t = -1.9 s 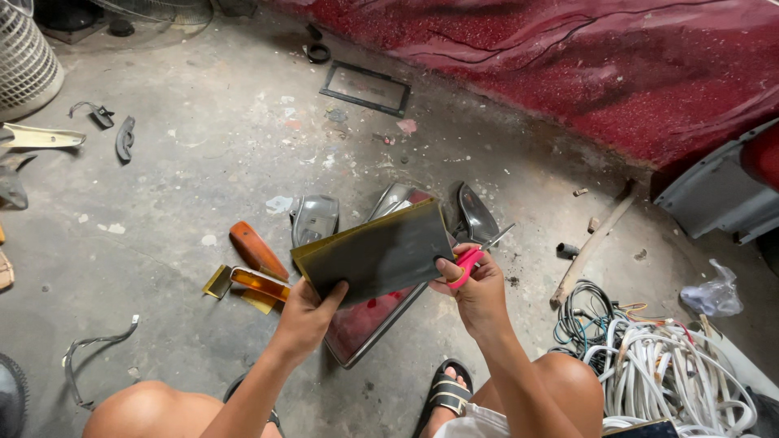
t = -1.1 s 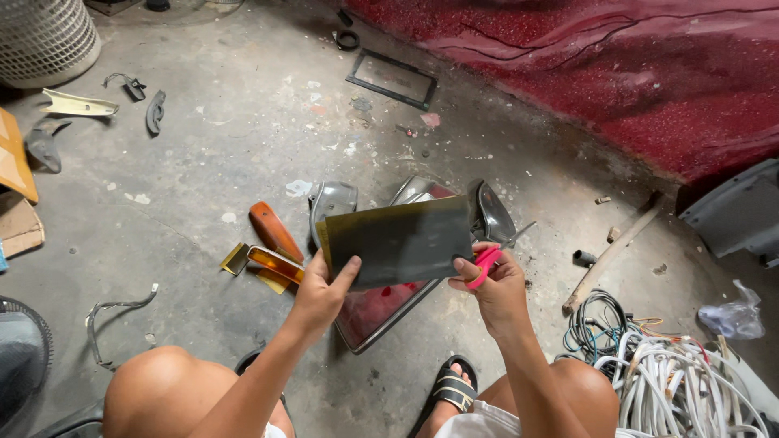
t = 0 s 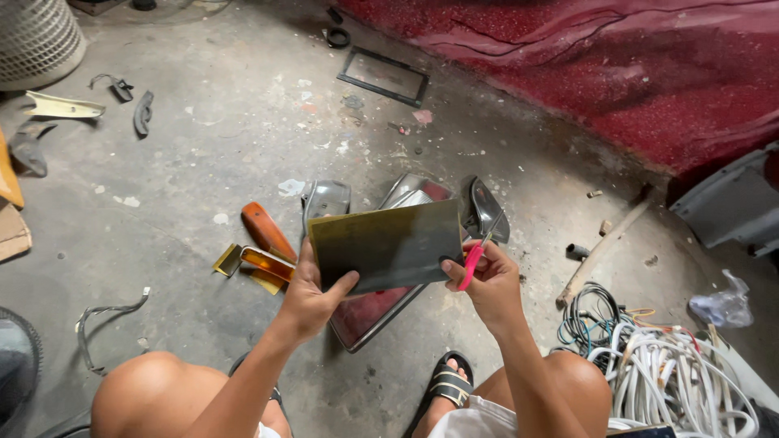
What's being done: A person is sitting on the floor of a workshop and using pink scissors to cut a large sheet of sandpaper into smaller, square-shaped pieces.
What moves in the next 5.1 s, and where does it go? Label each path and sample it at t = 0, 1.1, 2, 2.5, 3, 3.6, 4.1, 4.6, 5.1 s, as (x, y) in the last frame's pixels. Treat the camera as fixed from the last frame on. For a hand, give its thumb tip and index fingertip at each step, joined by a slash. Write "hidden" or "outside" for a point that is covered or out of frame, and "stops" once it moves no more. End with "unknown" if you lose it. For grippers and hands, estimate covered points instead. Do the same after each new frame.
pink-handled scissors: (478, 251) (499, 257) (493, 255) (492, 258) (502, 254) (503, 256) (503, 257) (506, 260) (485, 254)
folded dark sandpaper sheet: (386, 246) (395, 286) (392, 279) (389, 277) (391, 279) (389, 281) (391, 282) (392, 292) (407, 309)
left hand: (358, 274)/(339, 227) (353, 271)/(353, 256) (349, 264)/(346, 246) (349, 263)/(338, 231) (349, 265)/(339, 237) (347, 264)/(341, 239) (349, 262)/(343, 237) (386, 293)/(318, 220) (394, 292)/(408, 269)
right hand: (444, 265)/(461, 251) (455, 270)/(470, 249) (450, 265)/(466, 247) (455, 274)/(469, 250) (463, 256)/(471, 248) (464, 262)/(480, 252) (463, 261)/(477, 253) (459, 268)/(476, 261) (440, 266)/(455, 255)

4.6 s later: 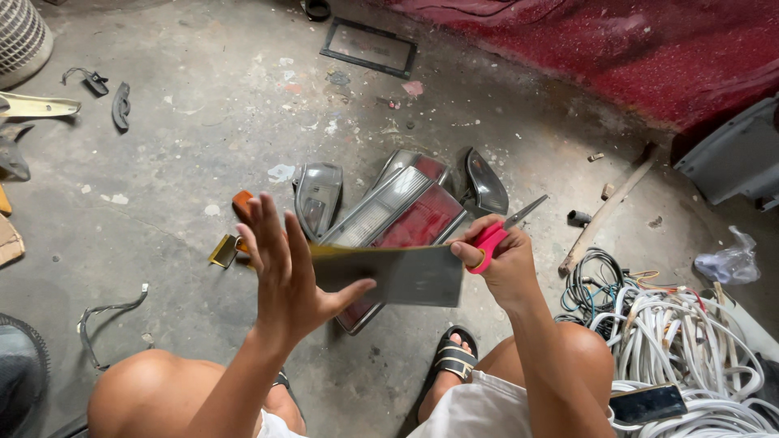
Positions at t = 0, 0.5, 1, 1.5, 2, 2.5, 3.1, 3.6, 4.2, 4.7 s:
pink-handled scissors: (499, 232) (477, 228) (455, 226) (476, 218) (447, 229) (414, 249) (396, 269) (389, 267) (428, 238) (433, 232)
folded dark sandpaper sheet: (383, 274) (399, 291) (365, 233) (385, 242) (380, 241) (365, 235) (343, 220) (325, 215) (367, 246) (374, 201)
left hand: (375, 277)/(291, 207) (384, 274)/(397, 250) (338, 221)/(334, 194) (352, 229)/(349, 200) (349, 228)/(343, 202) (329, 230)/(319, 208) (304, 217)/(285, 198) (292, 213)/(274, 195) (338, 231)/(327, 202) (400, 241)/(387, 232)
right hand: (451, 245)/(468, 236) (430, 245)/(446, 232) (419, 232)/(432, 227) (437, 214)/(452, 213) (407, 237)/(426, 232) (378, 262)/(400, 247) (359, 293)/(380, 263) (356, 294)/(373, 269) (392, 258)/(403, 241) (393, 227)/(408, 227)

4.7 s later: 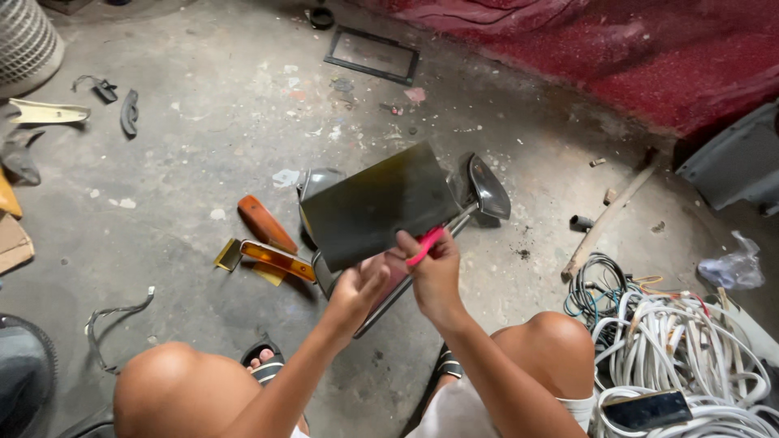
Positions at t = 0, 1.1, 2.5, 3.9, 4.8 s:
pink-handled scissors: (436, 236) (380, 271) (467, 241) (468, 229) (463, 230)
folded dark sandpaper sheet: (379, 206) (330, 209) (355, 222) (378, 222) (365, 227)
left hand: (404, 245)/(391, 236) (338, 236)/(341, 236) (357, 252)/(362, 247) (289, 226)/(346, 219) (361, 252)/(365, 233)
right hand: (396, 231)/(412, 231) (353, 294)/(361, 289) (440, 239)/(444, 224) (423, 241)/(434, 223) (429, 239)/(438, 229)

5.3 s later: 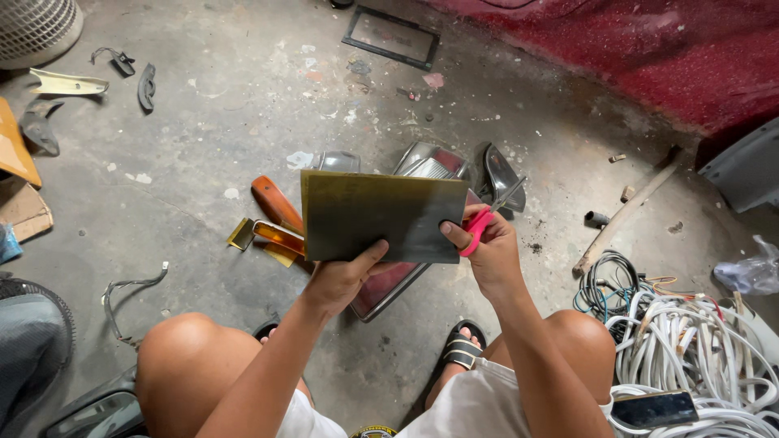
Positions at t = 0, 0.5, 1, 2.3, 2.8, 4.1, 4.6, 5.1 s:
pink-handled scissors: (486, 218) (499, 220) (471, 222) (394, 264) (396, 264) (408, 258) (416, 256) (427, 253)
folded dark sandpaper sheet: (383, 217) (398, 213) (364, 206) (340, 203) (338, 207) (360, 217) (370, 218) (379, 221)
left hand: (384, 236)/(387, 213) (344, 214)/(342, 206) (384, 234)/(384, 223) (382, 221)/(375, 216) (374, 223)/(361, 216) (405, 234)/(396, 244) (400, 241)/(400, 259) (414, 247)/(405, 256)
right hand: (444, 227)/(457, 217) (452, 227)/(468, 217) (434, 224)/(442, 216) (365, 288)/(375, 274) (367, 289)/(377, 279) (370, 280)/(383, 277) (382, 279)/(398, 276) (389, 273)/(397, 245)

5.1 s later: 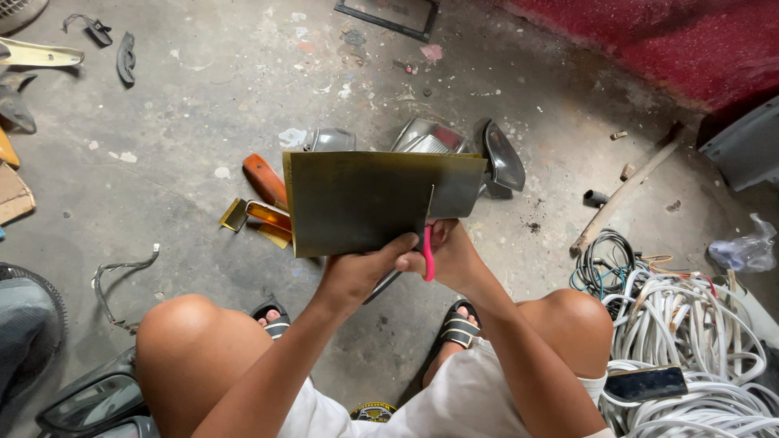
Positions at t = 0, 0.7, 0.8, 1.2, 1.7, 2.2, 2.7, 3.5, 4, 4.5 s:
pink-handled scissors: (427, 234) (431, 232) (428, 231) (424, 230) (416, 224) (424, 221) (431, 215) (445, 212) (477, 201) (485, 205)
folded dark sandpaper sheet: (377, 201) (382, 198) (381, 194) (375, 201) (368, 201) (370, 209) (370, 212) (345, 205) (361, 184) (387, 183)
narrow sandpaper strip: hidden hidden hidden hidden hidden hidden hidden (475, 172) (435, 178) hidden
left hand: (414, 228)/(404, 238) (402, 240)/(401, 229) (392, 242)/(395, 238) (416, 230)/(411, 235) (411, 233)/(408, 243) (415, 246)/(413, 251) (423, 249)/(418, 256) (431, 230)/(419, 219) (358, 192)/(362, 207) (371, 205)/(379, 214)
right hand: (388, 255)/(396, 226) (386, 254)/(400, 225) (401, 269)/(414, 247) (406, 264)/(427, 246) (396, 255)/(407, 243) (397, 245)/(406, 231) (412, 236)/(423, 235) (407, 239)/(407, 204) (484, 186)/(440, 191) (435, 215)/(444, 205)

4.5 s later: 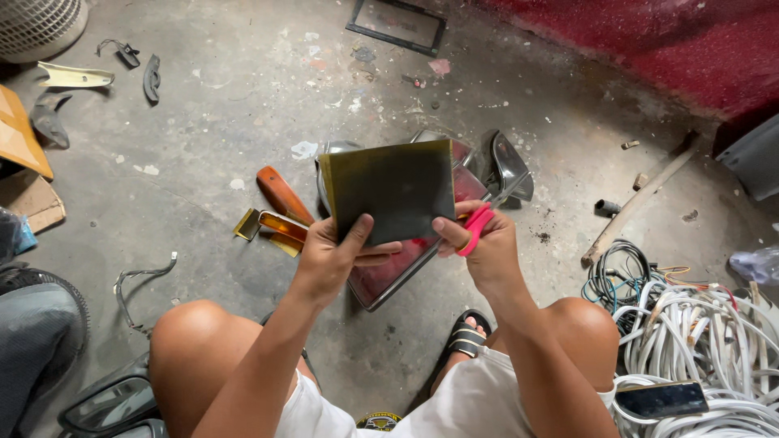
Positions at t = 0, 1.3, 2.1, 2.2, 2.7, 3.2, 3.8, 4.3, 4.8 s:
pink-handled scissors: (487, 213) (476, 221) (491, 220) (522, 203) (406, 266) (407, 270) (405, 270) (403, 274) (402, 267)
folded dark sandpaper sheet: (389, 192) (389, 203) (383, 197) (365, 189) (375, 190) (375, 194) (377, 195) (385, 205) (390, 203)
left hand: (374, 212)/(382, 221) (412, 268)/(397, 237) (394, 254)/(388, 242) (375, 243)/(369, 232) (379, 231)/(377, 223) (385, 244)/(386, 231) (385, 248)/(385, 234) (387, 257)/(383, 246) (390, 259)/(387, 246)
right hand: (437, 223)/(447, 213) (417, 235)/(428, 218) (441, 226)/(447, 215) (466, 213)/(473, 204) (378, 293)/(388, 287) (380, 299)/(391, 295) (377, 299)/(392, 297) (375, 305)/(393, 304) (370, 289)/(398, 296)

